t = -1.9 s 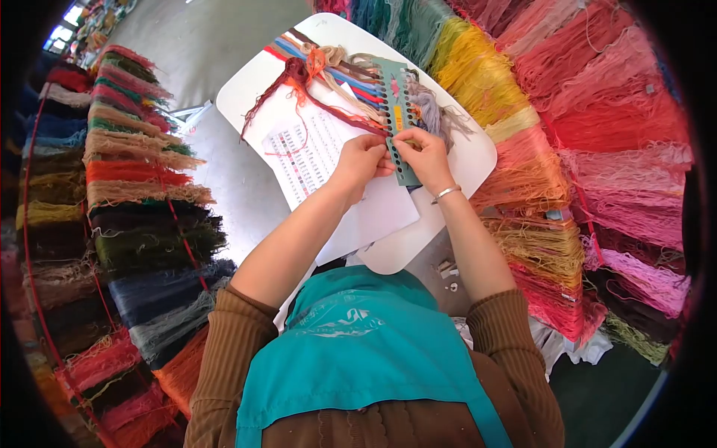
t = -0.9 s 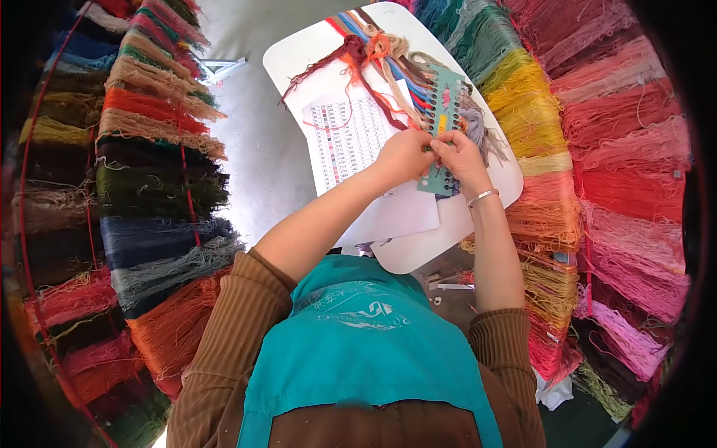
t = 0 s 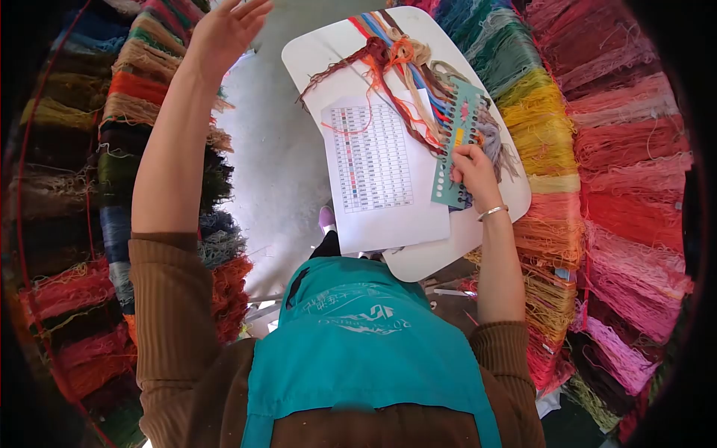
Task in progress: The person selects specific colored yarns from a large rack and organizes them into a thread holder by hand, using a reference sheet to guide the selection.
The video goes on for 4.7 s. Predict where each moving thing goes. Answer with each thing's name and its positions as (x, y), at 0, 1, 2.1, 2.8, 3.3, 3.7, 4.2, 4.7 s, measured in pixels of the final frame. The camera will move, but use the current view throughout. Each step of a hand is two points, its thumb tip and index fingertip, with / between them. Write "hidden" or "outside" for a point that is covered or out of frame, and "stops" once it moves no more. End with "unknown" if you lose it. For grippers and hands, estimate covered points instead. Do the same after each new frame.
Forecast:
teal thread holder card with yarns: (457, 141) (458, 142) (458, 141) (458, 142) (454, 138) (445, 120) (455, 126) (471, 113)
white printed reference sheet: (381, 170) (381, 170) (383, 171) (384, 169) (374, 154) (356, 123) (356, 112) (353, 116)
left hand: (237, 2)/outside (312, 77)/(309, 72) (348, 157)/(353, 133) (350, 159)/(360, 133) (341, 136)/(356, 113) (327, 90)/(342, 75) (280, 71)/(294, 50) (111, 68)/(111, 64)
right hand: (452, 156)/(452, 156) (454, 155)/(453, 157) (456, 154)/(455, 156) (458, 153)/(455, 156) (452, 141)/(451, 142) (443, 116)/(440, 118) (443, 121)/(444, 123) (307, 29)/(310, 30)

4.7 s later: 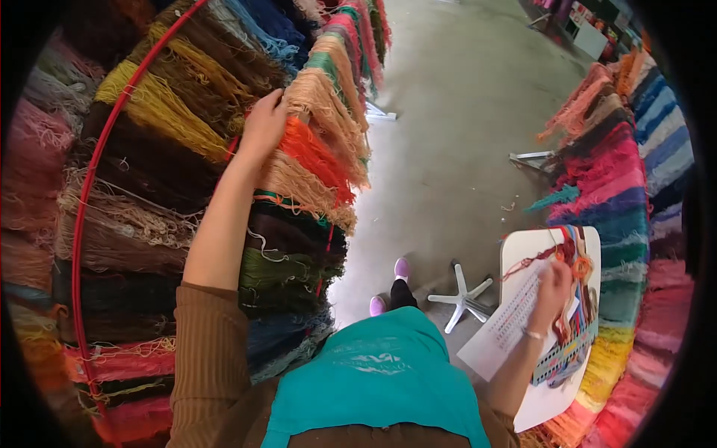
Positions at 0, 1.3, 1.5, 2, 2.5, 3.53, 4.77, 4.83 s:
white printed reference sheet: (515, 325) (546, 269) stops
peach yarn bunch: (319, 106) (319, 106) (319, 106) (294, 121) (294, 129) stops
left hand: (286, 105)/(282, 92) (285, 93)/(280, 86) (289, 121)/(285, 107) (294, 116)/(291, 104) (295, 119)/(291, 109) unknown
right hand: (547, 267)/(547, 266) (302, 168)/(303, 164) (310, 163)/(309, 159) (310, 121)/(312, 115) (321, 126)/(320, 124) (325, 111)/(325, 111) stops

